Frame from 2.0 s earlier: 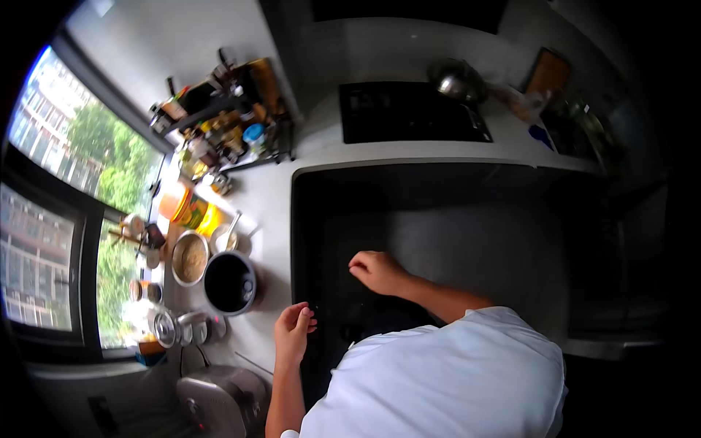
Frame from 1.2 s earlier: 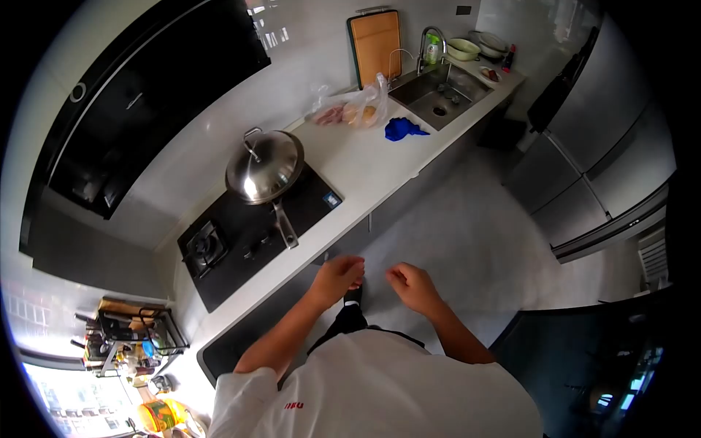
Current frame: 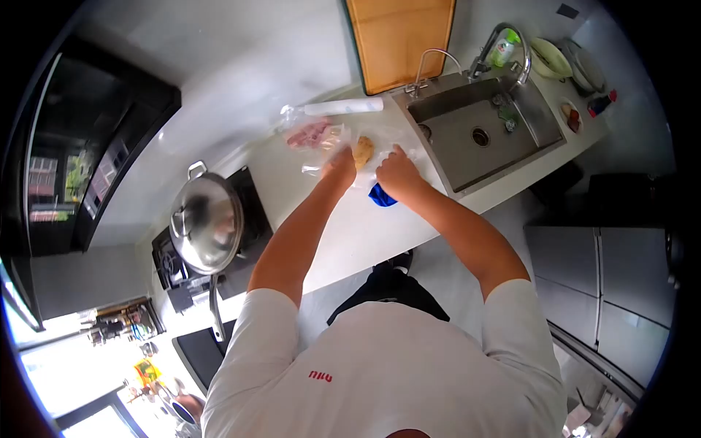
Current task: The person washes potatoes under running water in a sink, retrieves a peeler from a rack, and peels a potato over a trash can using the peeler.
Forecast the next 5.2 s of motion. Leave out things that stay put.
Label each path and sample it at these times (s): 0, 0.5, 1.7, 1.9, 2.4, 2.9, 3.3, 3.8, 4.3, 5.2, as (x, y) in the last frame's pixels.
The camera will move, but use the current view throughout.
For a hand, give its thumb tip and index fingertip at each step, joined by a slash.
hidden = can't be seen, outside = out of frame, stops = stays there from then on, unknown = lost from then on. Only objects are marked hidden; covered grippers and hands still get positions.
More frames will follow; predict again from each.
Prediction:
clear plastic bag: (359, 155) (375, 148) (357, 153) stops
oval potato with dark spots: (363, 151) (361, 157) (513, 129) (514, 131) (516, 125) (510, 124) (499, 108) (494, 112) (499, 111) (500, 114)
left hand: (351, 162)/(349, 152) (365, 164)/(358, 144) (524, 155)/(492, 112) (527, 155)/(499, 117) (530, 140)/(508, 114) (520, 126)/(506, 123) (511, 106)/(493, 110) (507, 110)/(491, 113) (511, 110)/(495, 114) (512, 115)/(494, 118)
right hand: (385, 178)/(388, 179) (400, 173)/(401, 173) (529, 156)/(503, 119) (528, 159)/(504, 124) (524, 152)/(508, 121) (517, 120)/(508, 107) (493, 61)/(485, 54) (508, 103)/(503, 99) stops

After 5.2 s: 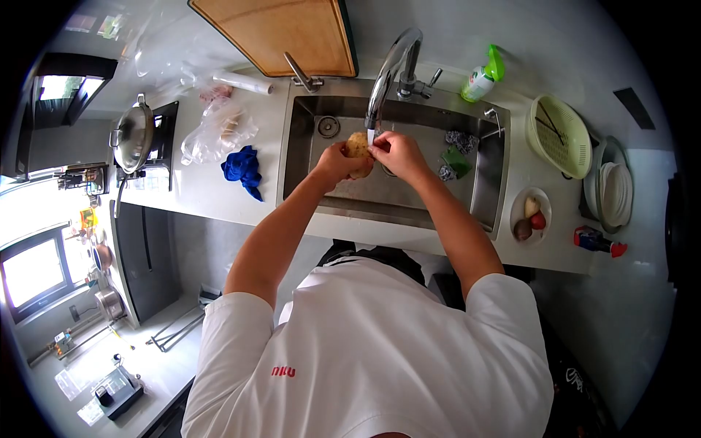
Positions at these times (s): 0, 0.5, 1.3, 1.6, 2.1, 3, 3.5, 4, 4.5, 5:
left hand: (370, 162)/(358, 153) (369, 165)/(356, 151) (379, 155)/(366, 135) (356, 127)/(365, 141) (351, 137)/(366, 148) (356, 126)/(360, 138) (350, 132)/(364, 140) (349, 141)/(363, 151) stops
right hand: (372, 148)/(377, 145) (371, 149)/(375, 147) (378, 127)/(380, 127) (378, 132)/(380, 131) (367, 127)/(365, 124) (380, 123)/(380, 119) (374, 122)/(372, 124) (377, 123)/(370, 128) (385, 140)/(374, 127) (383, 142)/(374, 128)

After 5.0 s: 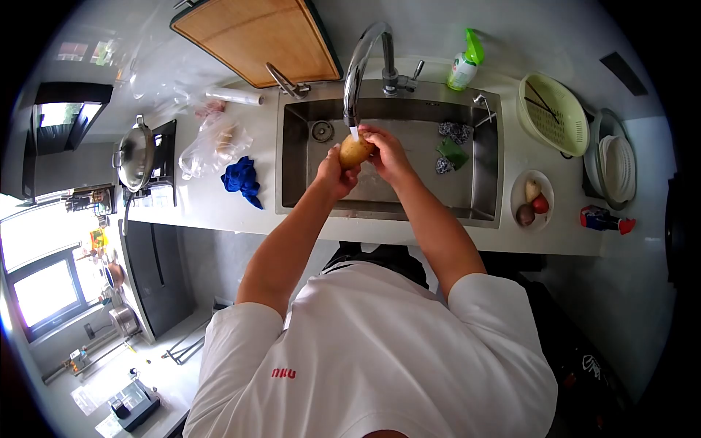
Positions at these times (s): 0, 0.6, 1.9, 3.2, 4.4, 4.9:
oval potato with dark spots: (355, 150) (348, 146) (364, 140) (355, 149) (266, 165) (259, 167)
left hand: (337, 146)/(351, 151) (340, 138)/(346, 140) (348, 136)/(345, 132) (346, 136)/(354, 147) (269, 163)/(258, 161) (183, 183)/(186, 176)
right hand: (369, 139)/(360, 126) (350, 131)/(363, 121) (361, 132)/(366, 127) (370, 129)/(372, 125) (379, 157)/(378, 157) (369, 147)/(364, 149)

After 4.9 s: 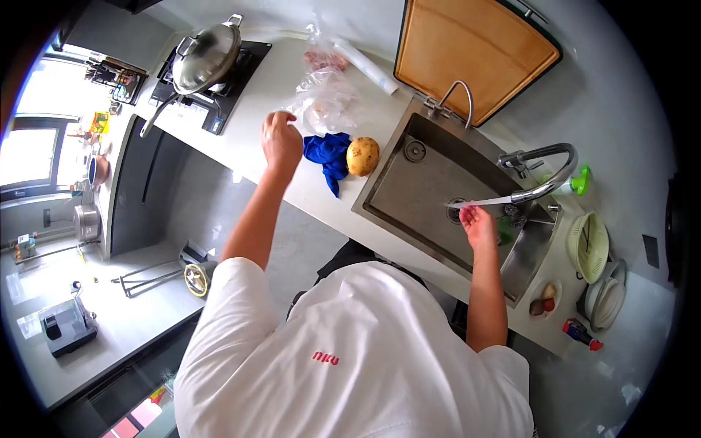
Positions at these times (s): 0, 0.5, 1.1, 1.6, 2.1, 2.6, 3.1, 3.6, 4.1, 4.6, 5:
clear plastic bag: (323, 104) (326, 90) (321, 100) (323, 102) (315, 102) (318, 101) (294, 138) stops
long yellow potato: (328, 99) (328, 99) (328, 99) (335, 93) (324, 94) (288, 96) (266, 140) (415, 162) (472, 195) (466, 200) (464, 206)
left hand: (287, 126)/(294, 119) (330, 97)/(332, 93) (300, 114)/(313, 113) (329, 94)/(325, 85) (329, 95)/(326, 93) (291, 108)/(301, 98) (270, 155)/(257, 141) (428, 162)/(431, 168) (477, 187)/(486, 192) (489, 200)/(480, 198) (483, 210)/(479, 196)
right hand: (476, 204)/(470, 203) (474, 218)/(471, 216) (478, 224)/(475, 221) (483, 237)/(480, 235) (484, 244)/(481, 242) (479, 223)/(475, 220) (483, 234)/(479, 231) (482, 216)/(478, 205) (503, 183)/(496, 185) (494, 192)/(481, 186) (491, 190)/(485, 187)

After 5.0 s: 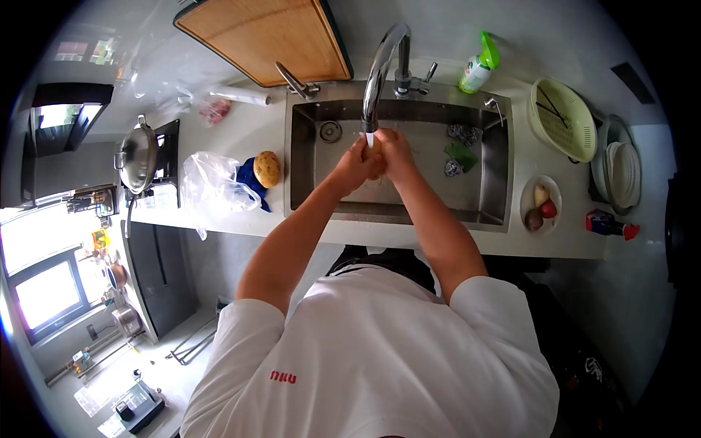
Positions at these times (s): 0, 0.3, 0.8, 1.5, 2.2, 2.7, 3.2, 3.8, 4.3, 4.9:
long yellow potato: (375, 159) (373, 155) (383, 150) (386, 147) (382, 156) (381, 158) (372, 149) (369, 150) (372, 155) (380, 152)
left hand: (377, 154)/(372, 142) (354, 136)/(367, 145) (366, 143)/(374, 146) (381, 152)/(376, 135) (361, 145)/(367, 138) (366, 143)/(370, 148) (354, 146)/(365, 152) (361, 150)/(362, 147) (363, 147)/(365, 143) (369, 149)/(372, 144)
right hand: (380, 128)/(377, 129) (394, 129)/(377, 131) (397, 126)/(382, 129) (403, 129)/(395, 132) (400, 144)/(400, 146) (400, 141)/(398, 138) (380, 137)/(384, 125) (366, 138)/(374, 135) (389, 133)/(372, 138) (397, 125)/(376, 133)

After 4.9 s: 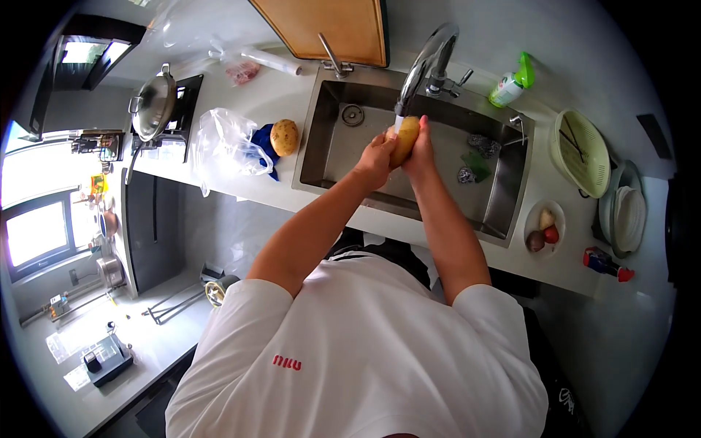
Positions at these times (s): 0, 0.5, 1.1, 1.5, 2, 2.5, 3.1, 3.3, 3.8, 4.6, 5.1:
long yellow potato: (403, 141) (403, 140) (399, 140) (397, 148) (392, 136) (380, 142) (381, 141) (382, 141) (383, 142) (403, 140) (396, 148)
left hand: (394, 135)/(396, 133) (402, 150)/(392, 132) (403, 163)/(392, 140) (406, 165)/(390, 134) (368, 116)/(377, 126) (366, 130)/(378, 130) (359, 125)/(361, 132) (357, 125)/(358, 132) (358, 124)/(356, 132) (382, 117)/(388, 120) (396, 139)/(393, 141)
right hand: (425, 120)/(402, 122) (415, 123)/(404, 125) (402, 131)/(404, 125) (414, 130)/(402, 134) (421, 126)/(412, 117) (384, 126)/(393, 119) (393, 135)/(388, 121) (394, 135)/(387, 124) (388, 133)/(388, 125) (408, 138)/(410, 127) (417, 129)/(404, 139)

